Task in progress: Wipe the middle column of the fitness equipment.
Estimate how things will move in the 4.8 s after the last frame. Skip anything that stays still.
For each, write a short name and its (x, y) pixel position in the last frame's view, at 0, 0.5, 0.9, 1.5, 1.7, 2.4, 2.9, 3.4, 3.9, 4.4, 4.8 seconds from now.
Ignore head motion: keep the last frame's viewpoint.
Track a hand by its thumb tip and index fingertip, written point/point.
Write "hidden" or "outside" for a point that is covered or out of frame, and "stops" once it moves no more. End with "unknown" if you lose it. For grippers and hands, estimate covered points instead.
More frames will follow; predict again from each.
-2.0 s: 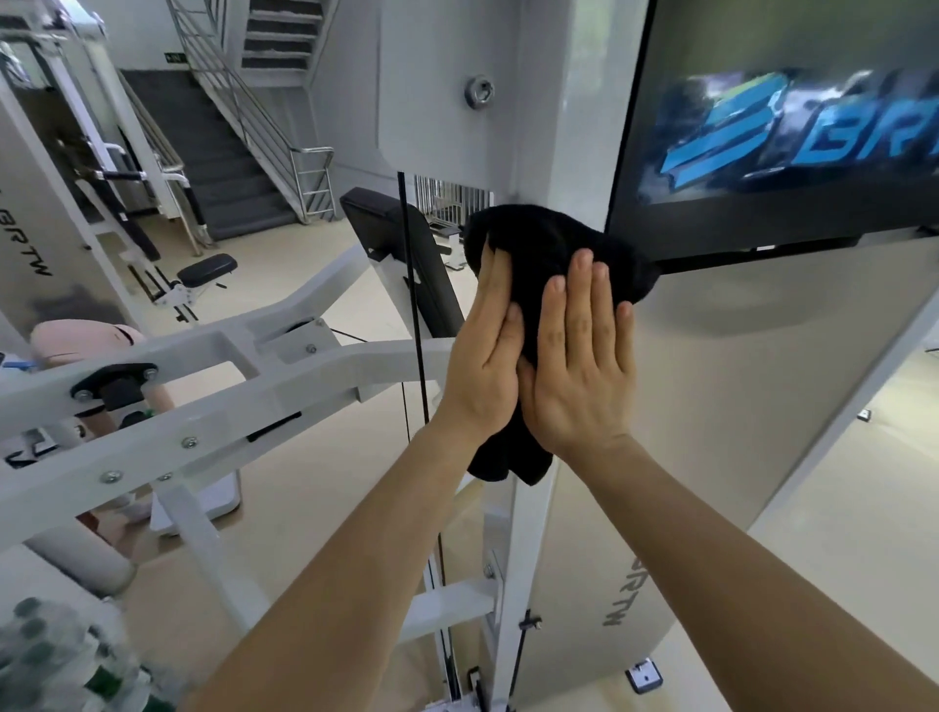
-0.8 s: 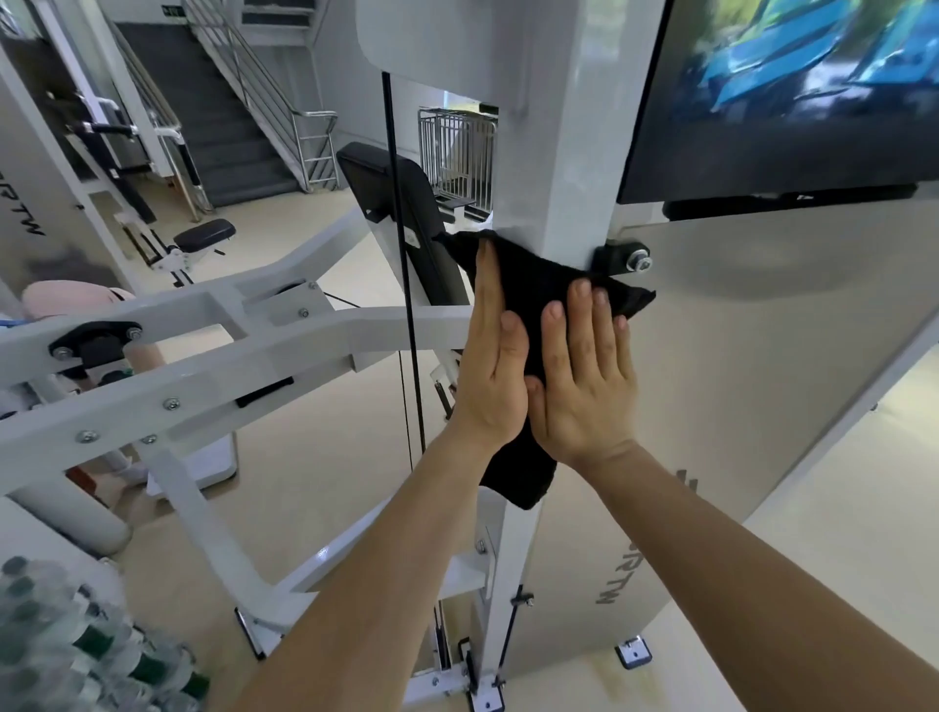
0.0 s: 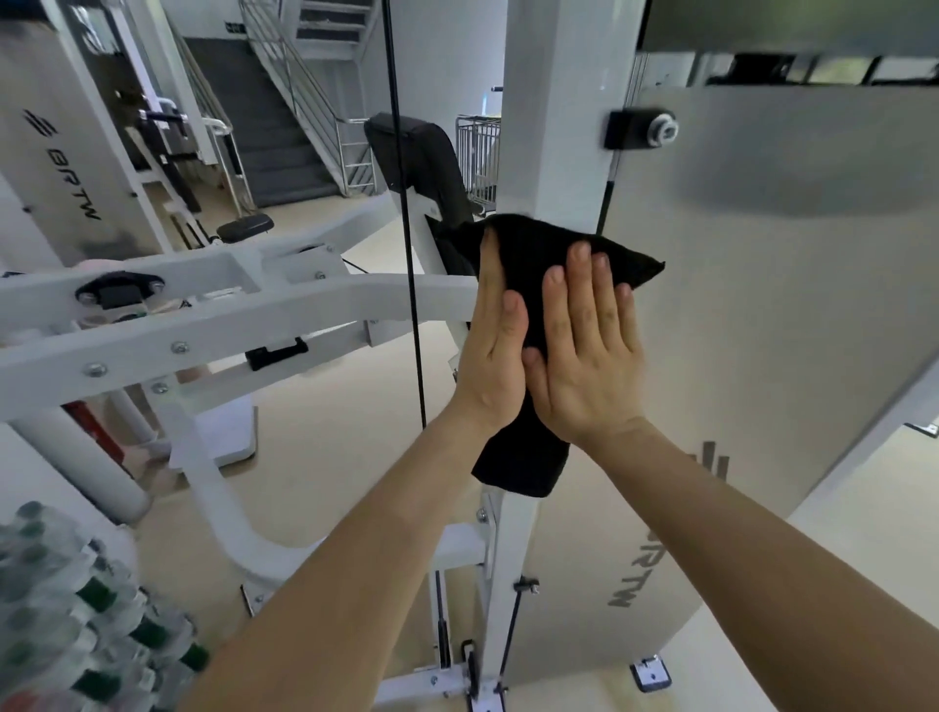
black cleaning cloth: (534, 338) (527, 404) (518, 463) (515, 480) (519, 474) (506, 528) (494, 544) (485, 577) (502, 609) (502, 589) (504, 601)
left hand: (522, 281)/(496, 241) (515, 362)/(498, 311) (508, 432)/(496, 376) (497, 438)/(491, 393) (506, 446)/(490, 391) (499, 525)/(493, 481) (481, 553)/(476, 518) (499, 607)/(494, 581) (479, 596)/(474, 571) (487, 563)/(482, 530) (497, 581)/(483, 545)
right hand: (534, 337)/(562, 266) (525, 400)/(555, 343) (517, 454)/(538, 416) (515, 477)/(532, 436) (519, 465)/(540, 428) (504, 525)/(521, 497) (496, 555)/(506, 523) (522, 591)/(519, 557) (522, 602)/(511, 568) (500, 581)/(508, 553) (513, 595)/(512, 573)

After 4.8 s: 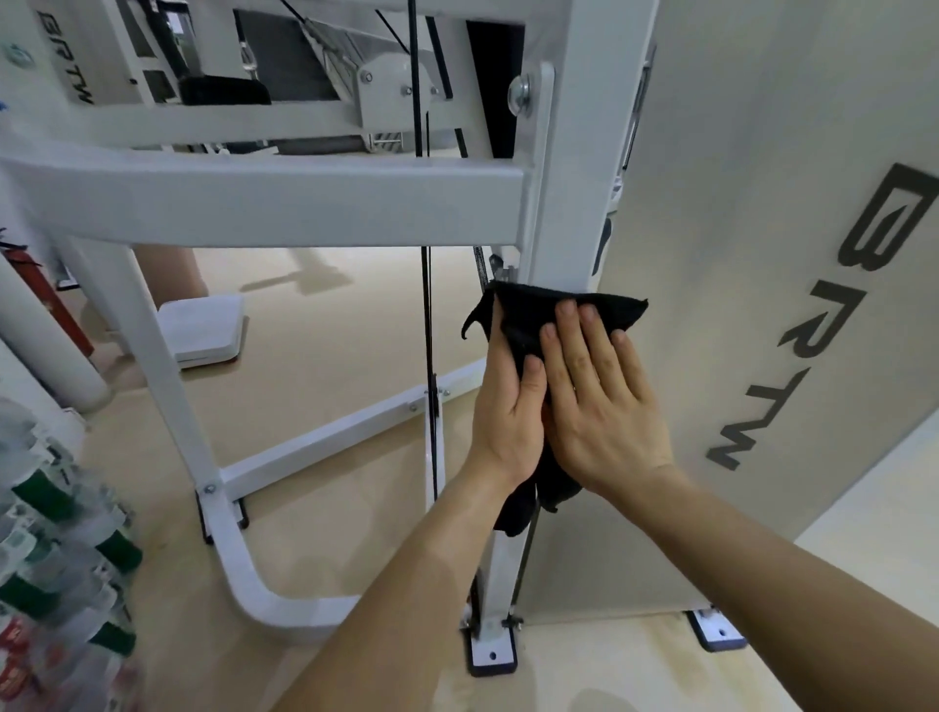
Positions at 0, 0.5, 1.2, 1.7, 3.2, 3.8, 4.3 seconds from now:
black cleaning cloth: (540, 385) (523, 427) (510, 457) (516, 443) (502, 536) (500, 533) (492, 576)
left hand: (529, 347)/(507, 302) (520, 396)/(505, 355) (510, 438)/(491, 395) (510, 420)/(495, 377) (505, 530)/(481, 488) (519, 521)/(478, 487) (511, 568)/(475, 531)
right hand: (555, 377)/(560, 315) (533, 422)/(542, 366) (514, 475)/(531, 434) (514, 458)/(533, 413) (510, 565)/(515, 529) (534, 588)/(530, 577) (530, 596)/(527, 615)

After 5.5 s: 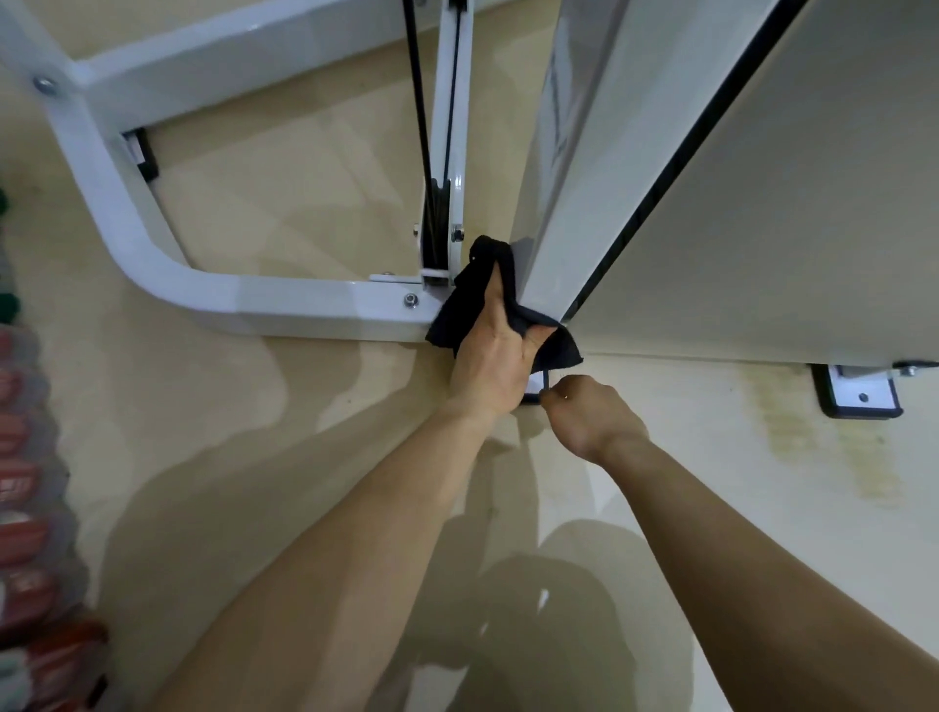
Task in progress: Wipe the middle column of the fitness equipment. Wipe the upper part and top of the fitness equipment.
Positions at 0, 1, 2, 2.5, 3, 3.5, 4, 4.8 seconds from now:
black cleaning cloth: (502, 316) (501, 329) outside hidden hidden hidden hidden hidden
left hand: (552, 315)/(490, 260) (543, 331)/(486, 283) outside unknown
right hand: (555, 393)/(562, 416) (541, 402)/(541, 431) outside/(520, 662) unknown

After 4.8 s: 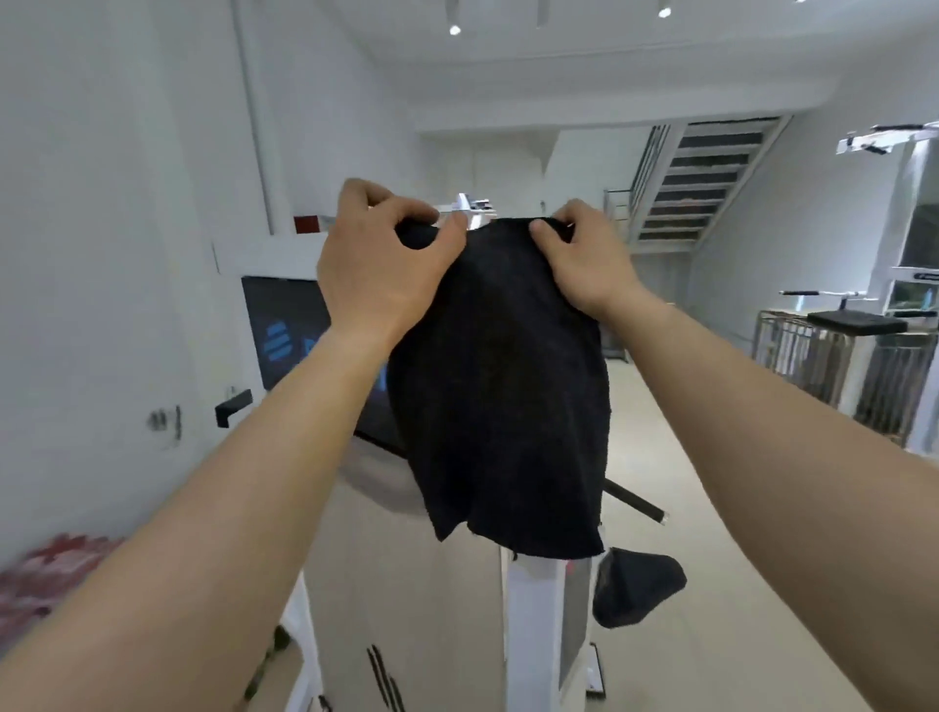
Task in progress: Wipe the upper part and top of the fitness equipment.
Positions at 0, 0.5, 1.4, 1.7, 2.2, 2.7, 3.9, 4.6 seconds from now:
black cleaning cloth: (502, 389) (529, 389) (536, 416) (501, 366) (514, 389) (549, 428) (568, 542) (556, 672)
left hand: (465, 210)/(444, 218) (465, 239)/(473, 220) (494, 335)/(436, 290) (456, 258)/(400, 226) (471, 283)/(411, 248) (515, 371)/(467, 334) (548, 535)/(506, 475) (542, 664)/(507, 609)
right hand: (534, 219)/(543, 236) (531, 219)/(514, 232) (521, 327)/(494, 263) (501, 270)/(466, 232) (516, 288)/(480, 240) (539, 352)/(521, 283) (569, 498)/(576, 422) (560, 646)/(579, 578)

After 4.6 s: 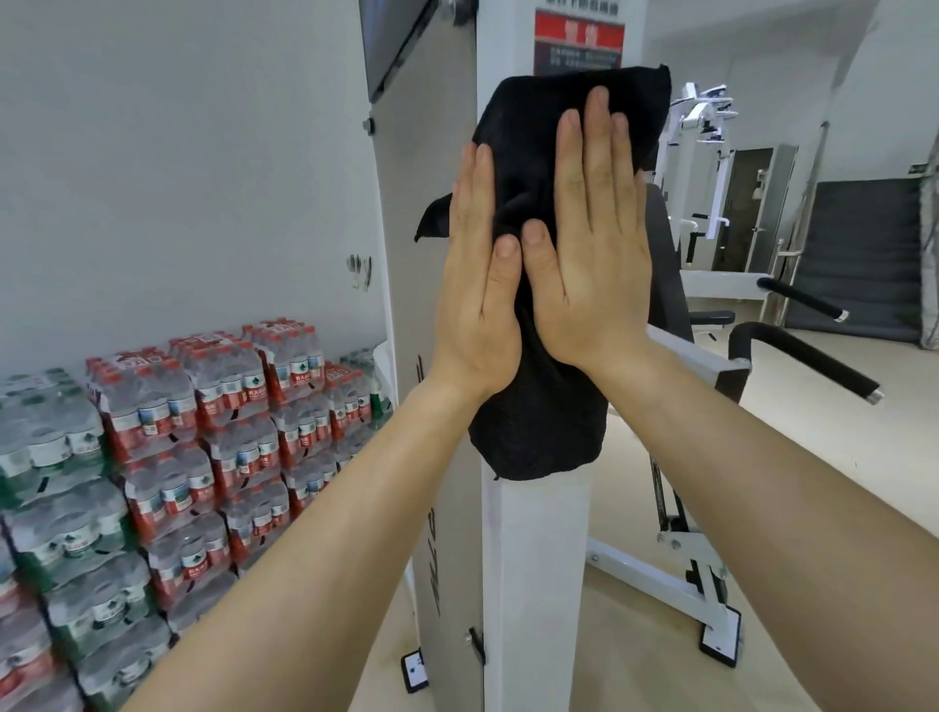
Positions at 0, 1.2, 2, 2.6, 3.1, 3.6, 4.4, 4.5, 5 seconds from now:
black cleaning cloth: (540, 276) (531, 442) (518, 620) (521, 643) (521, 689) (524, 709) outside outside outside
left hand: (511, 232)/(485, 166) (508, 411)/(480, 346) (505, 622)/(477, 553) (506, 647)/(475, 576) (509, 699)/(476, 634) (528, 701)/(467, 644) outside/(471, 676) outside/(471, 692) outside/(469, 692)
right hand: (536, 204)/(584, 117) (531, 396)/(561, 328) (522, 600)/(545, 542) (524, 628)/(545, 575) (526, 684)/(546, 645) (528, 705)/(539, 671) outside outside outside

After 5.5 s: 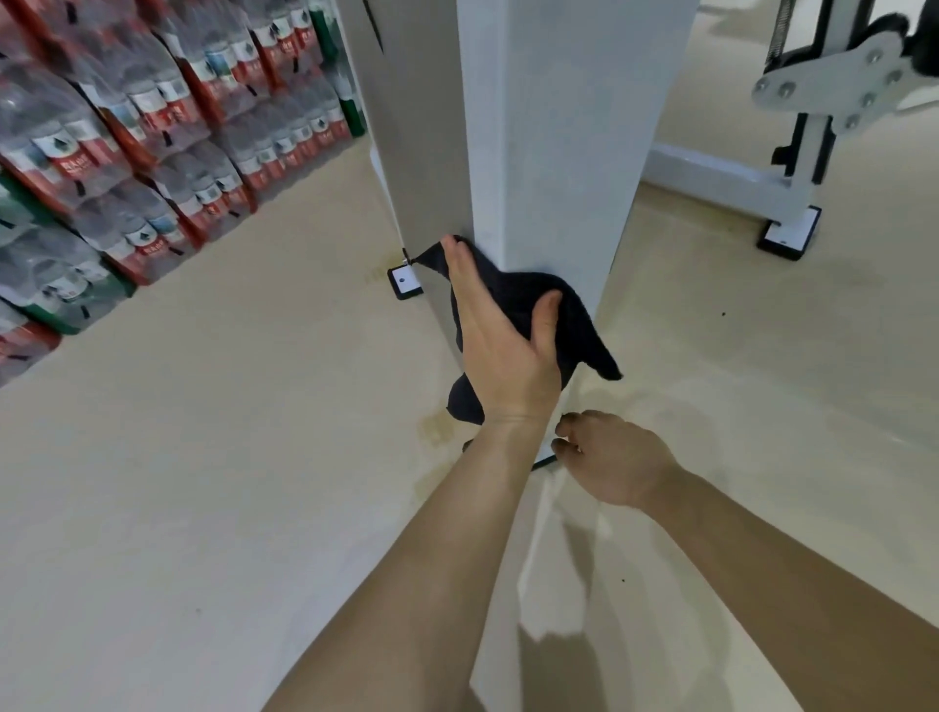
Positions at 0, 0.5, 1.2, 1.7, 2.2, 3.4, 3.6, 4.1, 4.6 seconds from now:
black cleaning cloth: (516, 320) (518, 383) (509, 424) (505, 427) (498, 453) (503, 461) (500, 452) (498, 489) outside
left hand: (542, 287)/(450, 242) (537, 363)/(462, 306) (523, 403)/(471, 357) (532, 400)/(465, 361) (532, 433)/(468, 396) (531, 437)/(471, 412) (537, 419)/(468, 386) (501, 415)/(496, 450) outside
right hand: (561, 432)/(562, 437) (585, 432)/(585, 439) (536, 417)/(538, 425) (547, 409)/(558, 433) (553, 452)/(555, 478) (571, 458)/(558, 483) (565, 451)/(551, 479) (537, 461)/(537, 420) (888, 623)/(857, 599)

